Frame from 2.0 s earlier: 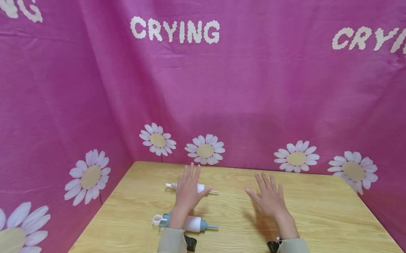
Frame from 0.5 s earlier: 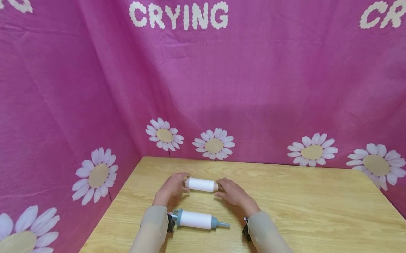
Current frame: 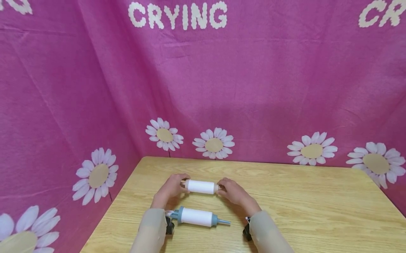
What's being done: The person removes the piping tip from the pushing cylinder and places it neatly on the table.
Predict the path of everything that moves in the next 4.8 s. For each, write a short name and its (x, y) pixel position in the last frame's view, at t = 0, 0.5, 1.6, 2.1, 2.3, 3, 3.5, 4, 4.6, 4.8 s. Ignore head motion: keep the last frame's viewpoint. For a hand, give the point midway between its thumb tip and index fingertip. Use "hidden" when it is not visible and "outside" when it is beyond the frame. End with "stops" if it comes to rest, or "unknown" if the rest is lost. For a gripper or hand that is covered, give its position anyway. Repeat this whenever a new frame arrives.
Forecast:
white piping cylinder with pink plunger: (201, 187) (204, 182) (223, 189) (239, 191) (246, 192) (254, 194) (253, 195) (250, 196) stops
pink coupler ring: (216, 188) (220, 183) (240, 188) (256, 190) (263, 191) (270, 193) (269, 195) stops
thin pink piping tip: (226, 185) (227, 184) (249, 189) (265, 191) (272, 192) (279, 195) stops
left hand: (193, 182) (196, 178) (212, 182) (226, 183) (232, 185) (238, 187) (237, 188) stops
right hand: (219, 186) (221, 181) (240, 185) (256, 187) (263, 188) (270, 189) (269, 191) (266, 192) (266, 189) (269, 185)

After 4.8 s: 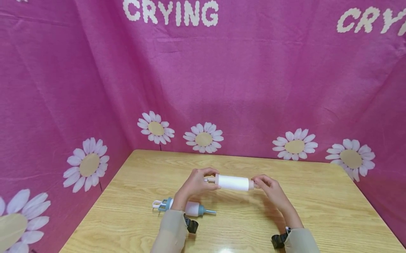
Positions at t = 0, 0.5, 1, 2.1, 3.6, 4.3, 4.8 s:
white piping cylinder with pink plunger: (233, 183) (231, 183) (231, 183) (229, 183) (226, 182) (223, 183) (223, 190)
left hand: (222, 178) (221, 178) (221, 178) (219, 178) (217, 178) (215, 179) (214, 184)
right hand: (254, 177) (251, 183) (249, 183) (247, 182) (246, 181) (250, 181) (250, 181)

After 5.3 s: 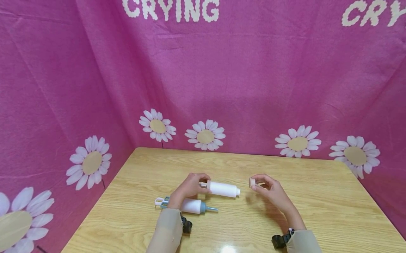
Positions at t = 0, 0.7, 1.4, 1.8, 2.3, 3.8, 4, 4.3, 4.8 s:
pink coupler ring: (252, 183) (252, 182) (247, 183) (240, 185) (236, 184) (236, 188) (238, 187) (239, 187) (243, 186)
thin pink piping tip: (260, 183) (260, 184) (255, 184) (248, 185) (242, 185) (233, 189) stops
left hand: (214, 184) (214, 183) (226, 177) (239, 183) (237, 182) (237, 185) (237, 185) (237, 184) (234, 184)
right hand: (252, 180) (252, 180) (247, 179) (241, 182) (244, 180) (243, 186) (241, 184) (239, 184) (243, 182)

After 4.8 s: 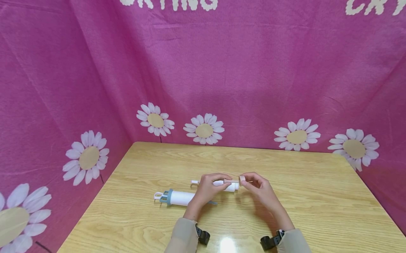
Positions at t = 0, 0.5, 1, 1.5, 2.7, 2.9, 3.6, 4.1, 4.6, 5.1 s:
pink coupler ring: (242, 181) (248, 180) (261, 181) (275, 183) (294, 185) (293, 185) (297, 190) stops
thin pink piping tip: (231, 181) (231, 180) (238, 181) (249, 183) (262, 184) (263, 185) (263, 186) (264, 187) (269, 189) (268, 191)
left hand: (233, 179) (232, 178) (239, 178) (250, 180) (264, 182) (263, 182) (265, 184) (265, 184) (270, 186) (270, 190)
right hand: (242, 177) (248, 176) (260, 177) (273, 179) (292, 183) (291, 182) (292, 187) stops

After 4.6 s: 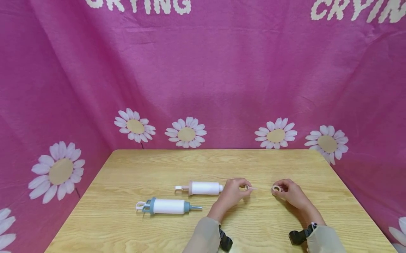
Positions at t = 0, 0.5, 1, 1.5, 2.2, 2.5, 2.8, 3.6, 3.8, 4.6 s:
left hand: (253, 186) (253, 189) (250, 191) (250, 191) (251, 184) (243, 184) (233, 182) (191, 188) (177, 191) (160, 200)
right hand: (272, 187) (273, 187) (272, 187) (272, 187) (273, 180) (266, 177) (257, 177) (218, 188) (208, 193) (188, 204)

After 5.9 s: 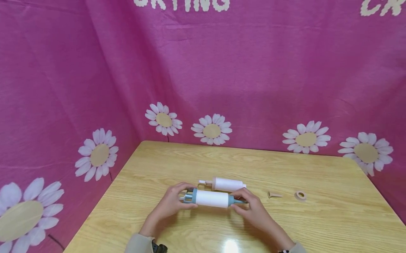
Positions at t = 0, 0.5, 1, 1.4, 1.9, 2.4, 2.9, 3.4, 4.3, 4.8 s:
white piping cylinder with teal ends: (212, 199) (228, 201) (245, 204) (249, 205) (247, 205) (246, 205) (246, 204) (245, 204) stops
left hand: (201, 193) (215, 195) (229, 198) (232, 198) (231, 198) (231, 199) (230, 198) stops
right hand: (231, 198) (247, 200) (263, 202) (267, 202) (265, 200) (263, 204) (264, 203) (268, 200) (264, 200) (264, 202)

